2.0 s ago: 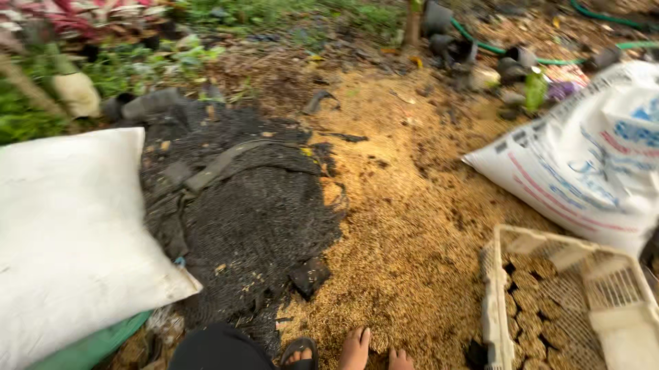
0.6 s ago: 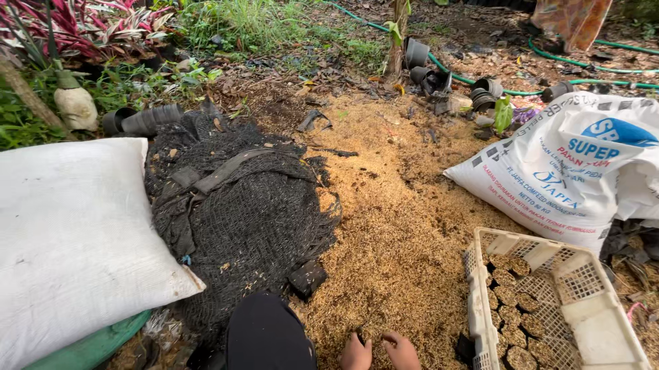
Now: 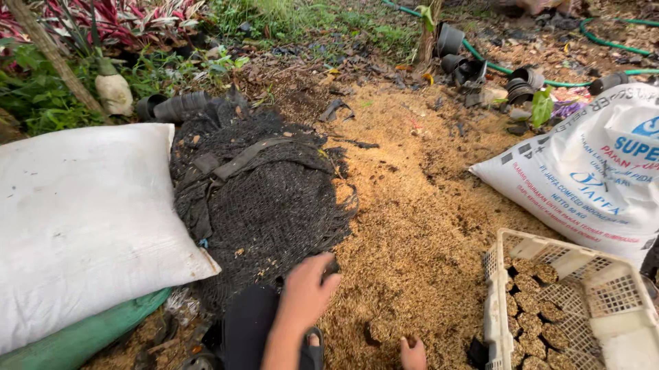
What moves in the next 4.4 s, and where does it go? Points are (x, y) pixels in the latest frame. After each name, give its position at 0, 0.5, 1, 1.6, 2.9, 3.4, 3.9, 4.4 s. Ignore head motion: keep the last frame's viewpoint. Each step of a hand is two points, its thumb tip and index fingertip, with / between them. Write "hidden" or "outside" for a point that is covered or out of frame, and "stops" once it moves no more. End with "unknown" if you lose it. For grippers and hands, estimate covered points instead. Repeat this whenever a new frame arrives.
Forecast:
small black polybag filled with rice husk mix: (381, 331) hidden hidden (373, 323) (375, 349) (367, 349) (383, 351) (381, 353)
left hand: (340, 282)/(330, 260) (238, 255)/(253, 240) (267, 253)/(282, 258) (365, 317)/(364, 295) (363, 331)/(367, 332) (359, 331)/(356, 331) (385, 334)/(378, 328) (378, 339)/(381, 336)
right hand: (399, 330)/(416, 334) (391, 322)/(401, 316) (382, 325)/(386, 317) (382, 327)/(386, 322) (367, 352)/(391, 322) outside/(359, 355) outside/(389, 368) outside/(379, 352)

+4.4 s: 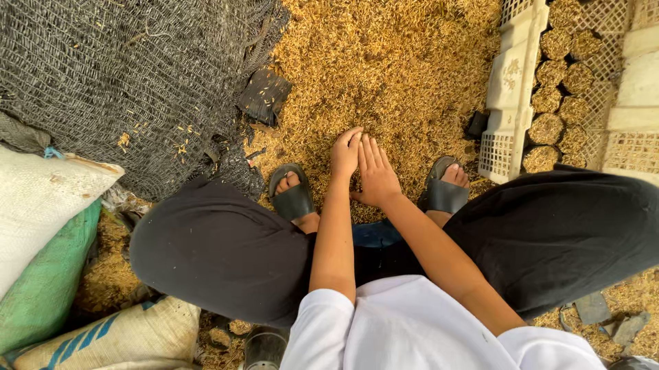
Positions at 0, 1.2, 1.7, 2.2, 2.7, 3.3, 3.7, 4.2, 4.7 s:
small black polybag filled with rice husk mix: (364, 141) (362, 149) (400, 117) (638, 16) (577, 25) (555, 37) (564, 31) (564, 31) hidden
left hand: (359, 131)/(362, 124) (354, 141)/(359, 135) (364, 106)/(369, 95) (346, 166)/(319, 143) (347, 179)/(320, 157) (341, 181)/(317, 164) (350, 165)/(329, 152) (447, 135)/(434, 134) (444, 126)/(437, 125)
right hand: (351, 194)/(363, 145) (361, 144)/(364, 134) (412, 103)/(404, 103) (654, 10)/(631, 30) (589, 26)/(574, 39) (538, 38)/(549, 55) (564, 31)/(567, 46) unknown

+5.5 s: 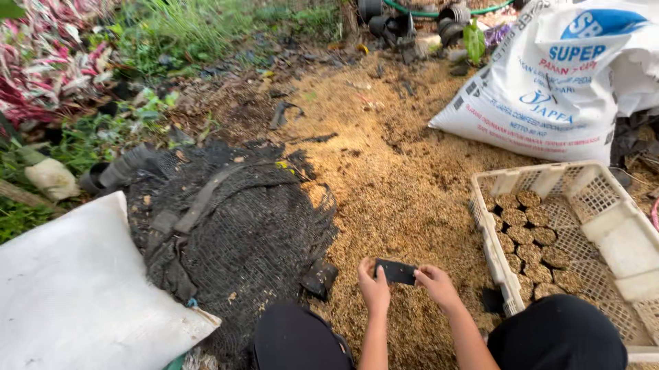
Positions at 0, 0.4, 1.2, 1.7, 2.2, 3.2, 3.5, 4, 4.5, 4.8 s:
small black plastic polybag: (395, 272) (402, 280) (406, 294) (398, 292) (391, 290) (416, 299) (410, 304) stops
left hand: (380, 266)/(371, 259) (404, 290)/(397, 284) (404, 296)/(402, 287) (400, 297)/(401, 301) (402, 301)/(403, 296) (401, 309)/(393, 311) (401, 307)/(395, 297) (396, 307)/(393, 295) (393, 303)/(393, 294) (400, 305)/(398, 296)
right hand: (415, 268)/(414, 270) (404, 285)/(406, 282) (406, 292)/(405, 290) (405, 301)/(407, 292) (412, 299)/(409, 291) (427, 299)/(430, 287) (414, 307)/(414, 296) (417, 309)/(418, 300) (423, 306)/(425, 289) (421, 311)/(417, 289)

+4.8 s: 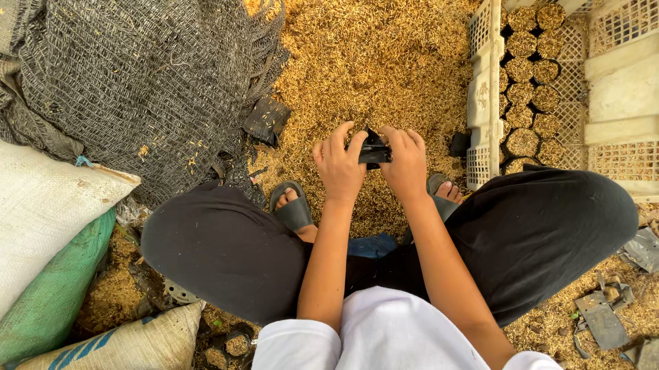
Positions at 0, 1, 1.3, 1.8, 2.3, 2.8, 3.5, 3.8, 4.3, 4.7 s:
small black plastic polybag: (373, 150) (370, 152) (371, 151) (370, 150) (373, 154) (367, 155) (371, 157) (377, 149) (368, 158) (356, 141)
left hand: (361, 148)/(361, 139) (363, 152)/(347, 133) (371, 156)/(360, 140) (357, 154)/(356, 141) (360, 151)/(358, 136) (356, 152)/(353, 152) (357, 150)/(364, 141) (360, 148)/(358, 137) (350, 150)/(355, 152) (333, 141)/(336, 139)
right hand: (383, 153)/(384, 130) (390, 158)/(389, 145) (381, 153)/(393, 138) (384, 156)/(379, 136) (385, 149)/(387, 143) (380, 143)/(378, 144) (381, 150)/(374, 142) (384, 148)/(382, 140) (383, 146)/(380, 134) (361, 167)/(370, 157)

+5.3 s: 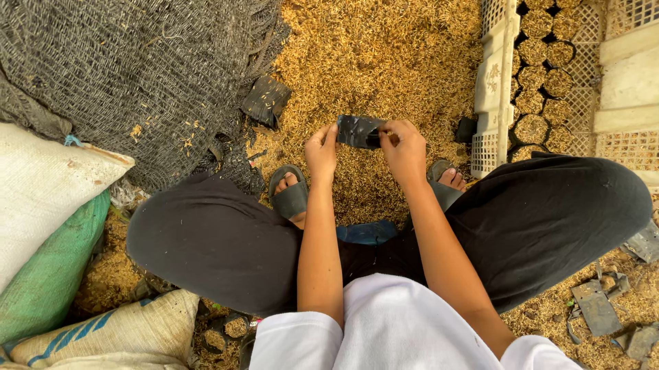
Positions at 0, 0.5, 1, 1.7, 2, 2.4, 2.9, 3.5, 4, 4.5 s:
small black plastic polybag: (360, 132) (357, 146) (342, 153) (342, 149) (330, 144) (330, 147) (340, 143) (327, 126) (312, 134) (297, 127)
left hand: (335, 126)/(337, 125) (346, 146)/(350, 139) (332, 159)/(335, 141) (337, 153)/(328, 134) (325, 152)/(317, 130) (323, 155)/(318, 133) (332, 154)/(330, 130) (315, 139)/(317, 108) (303, 148)/(304, 119) (290, 141)/(285, 108)
right hand: (379, 136)/(380, 129) (370, 142)/(372, 136) (367, 174)/(394, 159) (363, 158)/(365, 151) (346, 209)/(338, 197) (359, 129)/(372, 95) (364, 160)/(371, 145) (371, 154)/(389, 160) (413, 97)/(440, 92) (344, 113)/(369, 99)

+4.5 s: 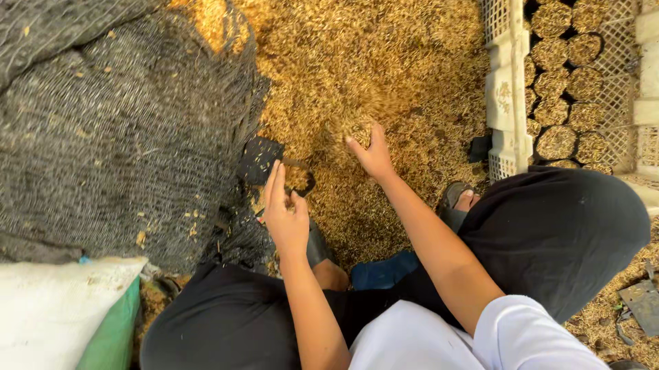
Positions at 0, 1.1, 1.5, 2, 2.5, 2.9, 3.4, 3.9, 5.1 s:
small black plastic polybag: (297, 180) (307, 183) (339, 176) (364, 169) (361, 177) (367, 179) (369, 177) (361, 180) (361, 179)
left hand: (292, 195)/(280, 164) (304, 198)/(293, 167) (332, 190)/(325, 157) (365, 183)/(355, 157) (362, 184)/(352, 161) (360, 186)/(354, 161) (369, 169)/(357, 151) (355, 174)/(347, 169) (342, 168)/(345, 160)
right hand: (344, 138)/(369, 115) (343, 148)/(355, 102) (361, 189)/(355, 172) (379, 150)/(377, 154) (374, 180)/(362, 160) (372, 184)/(362, 173) (382, 191)/(389, 166) (385, 183)/(385, 177) (379, 183)/(378, 162)

